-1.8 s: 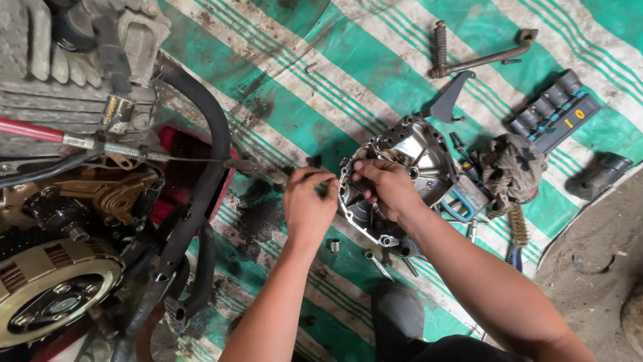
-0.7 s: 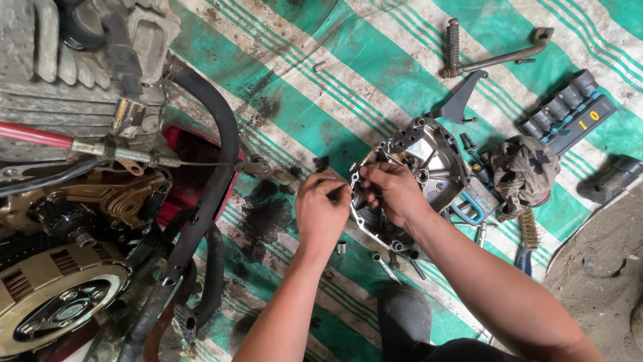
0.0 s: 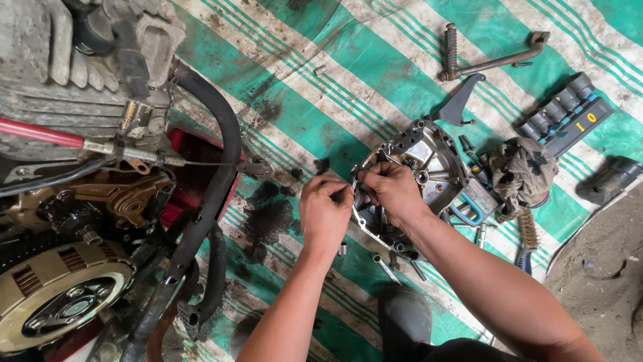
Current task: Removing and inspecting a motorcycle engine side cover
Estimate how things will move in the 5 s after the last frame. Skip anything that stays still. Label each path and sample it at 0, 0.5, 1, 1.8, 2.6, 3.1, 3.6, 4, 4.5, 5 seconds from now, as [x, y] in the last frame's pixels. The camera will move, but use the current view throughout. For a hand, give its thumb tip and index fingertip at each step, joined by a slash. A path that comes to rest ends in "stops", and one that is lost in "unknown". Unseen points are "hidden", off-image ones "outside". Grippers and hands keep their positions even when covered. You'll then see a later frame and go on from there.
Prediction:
left hand: [351, 191]/[347, 187] [350, 189]/[343, 184] [334, 201]/[330, 197] [356, 169]/[347, 140] [358, 162]/[350, 136] [356, 169]/[350, 139] [355, 160]/[355, 131] [353, 162]/[352, 143] [297, 171]/[263, 147] [318, 198]/[311, 185]
right hand: [359, 173]/[367, 180] [367, 216]/[375, 217] [550, 110]/[543, 92] [459, 159]/[459, 154] [562, 279]/[559, 266] [504, 266]/[498, 256] [505, 264]/[499, 255] [505, 261]/[502, 252] stops

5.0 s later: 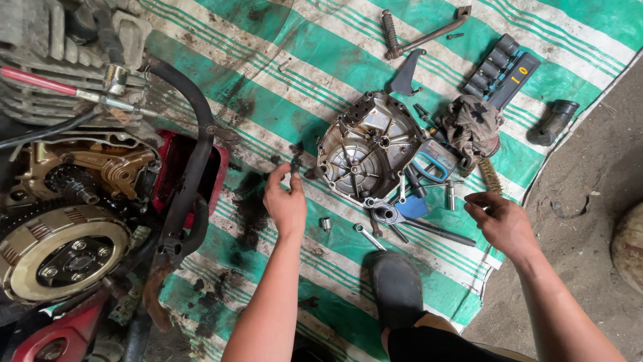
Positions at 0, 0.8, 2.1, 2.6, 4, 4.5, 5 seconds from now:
silver engine side cover: [370, 149] [370, 149] [370, 149] [370, 149] [377, 168] outside outside
left hand: [295, 178]/[287, 167] [322, 161]/[294, 137] [310, 150]/[297, 128] [301, 168]/[297, 157] [346, 213]/[329, 194] outside/[289, 348] outside
right hand: [467, 207]/[465, 202] [466, 203]/[464, 199] [461, 211]/[458, 203] [463, 209]/[460, 202] [496, 185]/[489, 177] outside outside

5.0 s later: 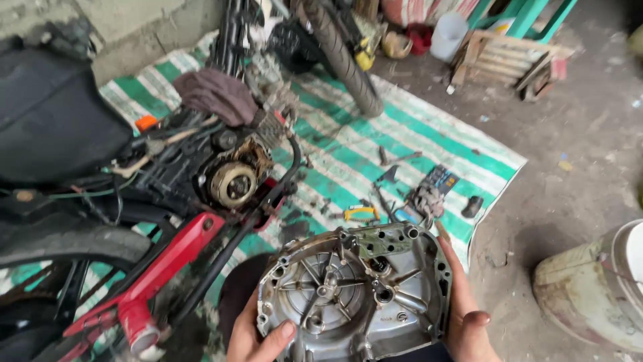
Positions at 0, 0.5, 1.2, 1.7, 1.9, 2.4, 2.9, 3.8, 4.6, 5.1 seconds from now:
silver engine side cover: [354, 292] [344, 304] [341, 308] [343, 305] [343, 305] [342, 300] [346, 302] [348, 301] [344, 296] [341, 297]
left hand: [291, 330]/[281, 275] [291, 325]/[264, 285] [319, 243]/[338, 223] [327, 250]/[343, 217] [329, 250]/[344, 216] [327, 247]/[348, 222] [331, 248]/[343, 222] [357, 262]/[377, 231] [362, 256]/[373, 213] [347, 257]/[368, 233]
right hand: [487, 319]/[437, 241] [422, 313]/[415, 252] [403, 311]/[402, 287] [398, 307]/[399, 287] [396, 305]/[398, 287] [394, 314]/[399, 297] [400, 332]/[407, 314] [389, 333]/[397, 317] [387, 328]/[392, 310] [384, 320]/[388, 302]

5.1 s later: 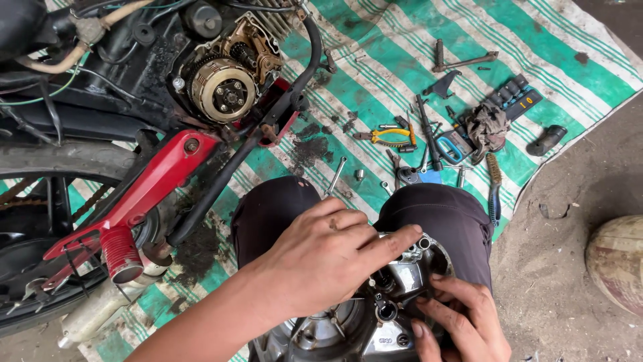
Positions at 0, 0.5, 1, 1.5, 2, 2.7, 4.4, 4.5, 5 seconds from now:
silver engine side cover: [362, 307] [361, 307] [362, 307] [363, 308] [365, 308] [368, 297] [312, 281] [307, 271] [317, 317]
orange-handled scraper: [411, 131] [411, 131] [411, 131] [411, 131] [411, 131] [411, 131] hidden hidden [537, 230]
left hand: [376, 256]/[413, 227] [376, 228]/[407, 187] [371, 222]/[400, 180] [387, 254]/[414, 231] [387, 265]/[409, 246] [336, 236]/[348, 193] [222, 308]/[209, 284] [222, 292]/[212, 262] [227, 308]/[215, 275]
right hand: [413, 319]/[421, 300] [414, 317]/[424, 300] [415, 316]/[423, 299] [415, 313]/[421, 298] [417, 315]/[423, 298] [475, 314]/[482, 293] [407, 150]/[416, 155] [412, 144]/[424, 154] [540, 242]/[541, 236]

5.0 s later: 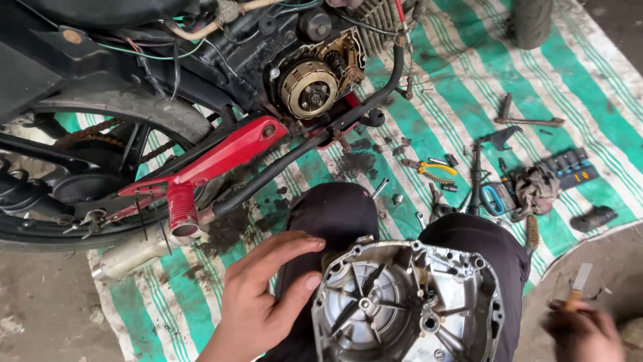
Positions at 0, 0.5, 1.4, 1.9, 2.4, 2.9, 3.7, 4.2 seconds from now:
silver engine side cover: [404, 305] [406, 361] [416, 360] [420, 323] [423, 317] [419, 321] stops
orange-handled scraper: [577, 292] [468, 345] [473, 320] [463, 258] [467, 270] [466, 273] [457, 298] [450, 298]
left hand: [319, 277]/[318, 246] [349, 327]/[342, 282] [345, 330]/[342, 296] [382, 287]/[378, 238] [386, 279]/[384, 236] [386, 282]/[390, 234] [391, 278]/[397, 237] [391, 278]/[398, 237]
right hand: [571, 305]/[573, 300] outside/[475, 344] [480, 360]/[477, 332] [475, 278]/[452, 261] [481, 282]/[458, 268] [481, 297]/[462, 275] [460, 334]/[454, 301] [454, 332]/[446, 300]

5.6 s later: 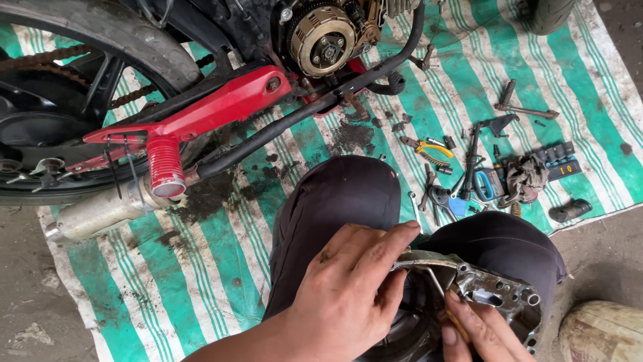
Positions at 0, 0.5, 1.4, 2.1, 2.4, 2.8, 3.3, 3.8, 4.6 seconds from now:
silver engine side cover: [437, 312] [442, 304] [439, 300] [441, 299] [442, 300] [440, 301] [440, 302] [424, 320] [422, 333]
orange-handled scraper: [448, 307] [427, 310] [422, 303] [418, 299] [418, 297] [417, 295] [418, 300] [469, 302] [392, 307]
left hand: [398, 275]/[415, 225] [388, 272]/[397, 223] [387, 272]/[395, 223] [388, 269]/[385, 209] [392, 266]/[379, 202] [392, 268]/[378, 202] [398, 277]/[371, 204] [335, 260]/[323, 201] [351, 312]/[328, 247]
right hand: [449, 326]/[450, 299] [439, 324]/[432, 310] [436, 311]/[427, 302] [430, 313]/[429, 299] [431, 316]/[429, 300] [432, 313]/[428, 299] [428, 320]/[428, 302] [479, 329]/[474, 300] [403, 341]/[394, 304]

